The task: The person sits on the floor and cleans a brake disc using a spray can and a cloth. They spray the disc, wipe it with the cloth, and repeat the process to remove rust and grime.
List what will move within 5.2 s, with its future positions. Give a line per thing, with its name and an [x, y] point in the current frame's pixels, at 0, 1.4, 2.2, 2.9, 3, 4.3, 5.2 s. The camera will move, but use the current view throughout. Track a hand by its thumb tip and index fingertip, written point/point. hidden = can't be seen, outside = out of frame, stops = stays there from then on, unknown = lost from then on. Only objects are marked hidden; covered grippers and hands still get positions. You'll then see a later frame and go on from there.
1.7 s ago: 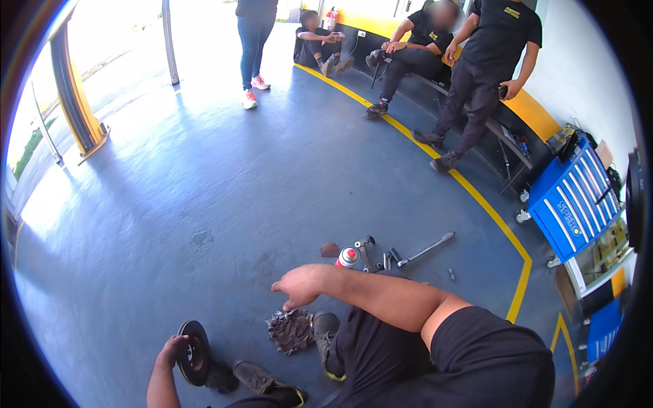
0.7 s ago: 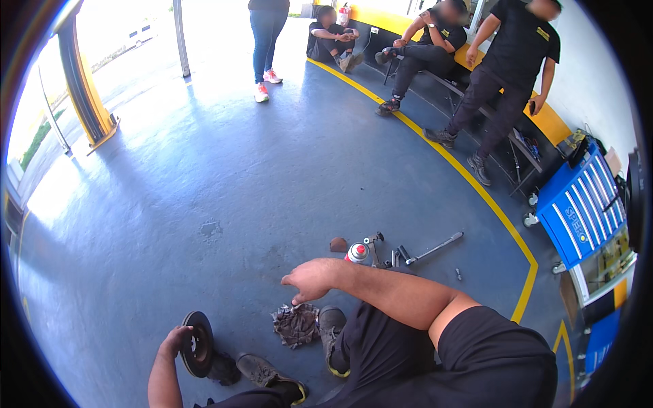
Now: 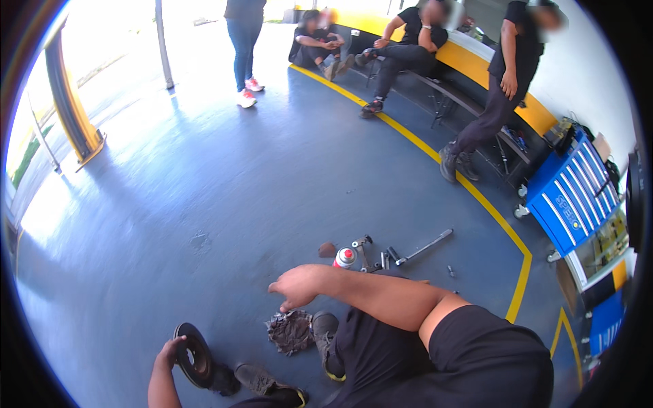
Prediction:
rusty brake disc: [194, 355] [193, 354] [190, 355] [193, 355] [191, 356] [271, 333] [280, 344]
left hand: [184, 338]/[185, 343] [182, 335]/[184, 341] [178, 337]/[180, 342] [185, 340]/[185, 344] [182, 341]/[184, 345] [248, 332]/[257, 329] [252, 352]/[264, 342]
right hand: [287, 310]/[276, 290] [294, 294]/[281, 276] [322, 236]/[323, 218] [353, 259]/[346, 244] [353, 259]/[346, 244] [273, 260]/[269, 240] [253, 250]/[247, 235]

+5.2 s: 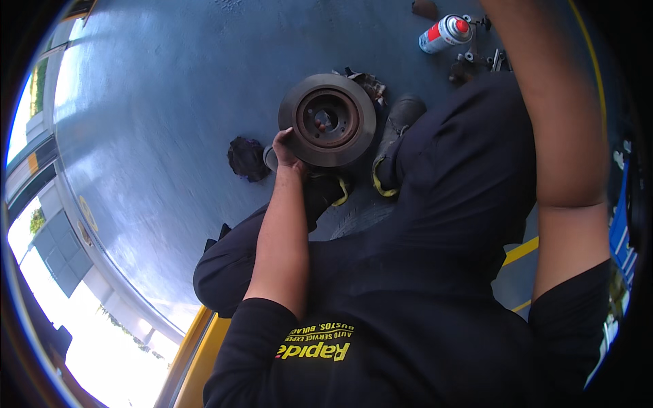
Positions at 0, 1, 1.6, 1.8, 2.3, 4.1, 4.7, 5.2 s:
rusty brake disc: [328, 119] [328, 123] [332, 111] [346, 105] [375, 101] [379, 68] [385, 57] [375, 68]
left hand: [288, 129]/[308, 115] [287, 132]/[307, 118] [289, 103]/[307, 98] [304, 88]/[314, 89] [331, 81]/[332, 86] [336, 77]/[320, 46] [326, 78]/[307, 47] [353, 81]/[334, 55]
right hand: outside [320, 10]/outside [330, 1]/outside outside outside [222, 111]/[215, 94] [256, 93]/[252, 83] [308, 59]/[301, 56]

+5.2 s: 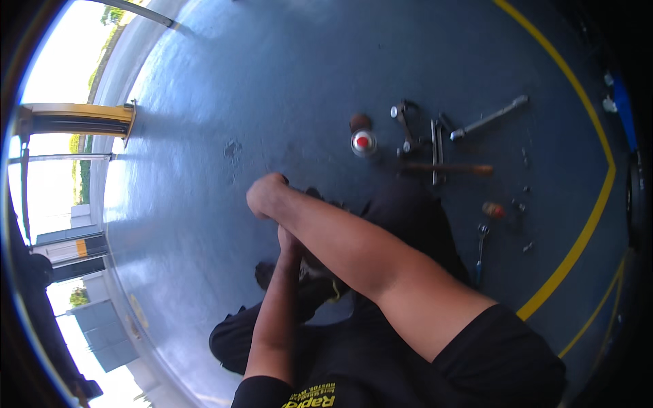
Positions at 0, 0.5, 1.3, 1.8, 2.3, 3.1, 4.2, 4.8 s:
rusty brake disc: [305, 204] [306, 211] [292, 239] [297, 236] [323, 225] [317, 229] stops
spray can with red cap: [363, 143] [363, 143] [363, 143] [363, 143] [363, 143] [363, 143] [358, 151] [378, 149]
dark crumpled cloth: [264, 273] [264, 273] [264, 273] [264, 273] [264, 273] [264, 273] hidden [314, 381]
left hand: [312, 214]/[296, 199] [317, 211]/[299, 202] [277, 235]/[265, 237] [285, 231]/[272, 228] [308, 222]/[291, 219] [220, 270]/[212, 269] [295, 335]/[290, 333] [323, 360]/[324, 363]
right hand: [269, 213]/[268, 209] [307, 204]/[305, 198] [302, 186]/[306, 165] [288, 192]/[288, 168] [280, 192]/[278, 168] [283, 183]/[282, 165] [358, 126]/[360, 111] [351, 124]/[359, 123]

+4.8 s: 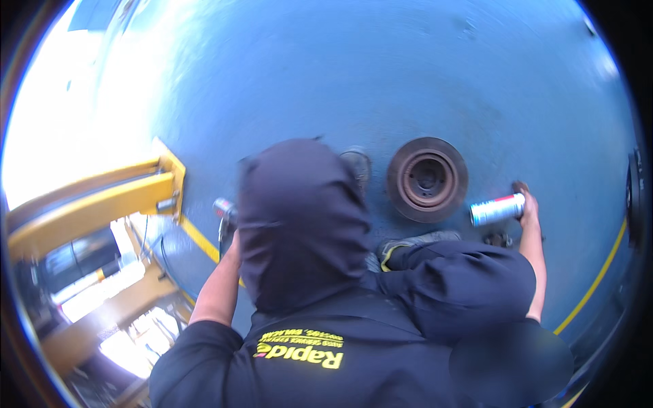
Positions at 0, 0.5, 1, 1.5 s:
spray can with red cap: [497, 209] [527, 209] [524, 205] [591, 221]
dark crumpled cloth: [228, 233] [258, 187] [275, 121] [316, 18]
brown sandpaper piece: [519, 188] [559, 174] [553, 156] [610, 183]
left hand: [255, 223]/[250, 221] [258, 198]/[250, 192] [298, 120]/[295, 113] [329, 21]/[327, 12]
right hand: [521, 185]/[518, 187] [560, 179]/[562, 175] [552, 168]/[557, 171] [608, 199]/[609, 206]

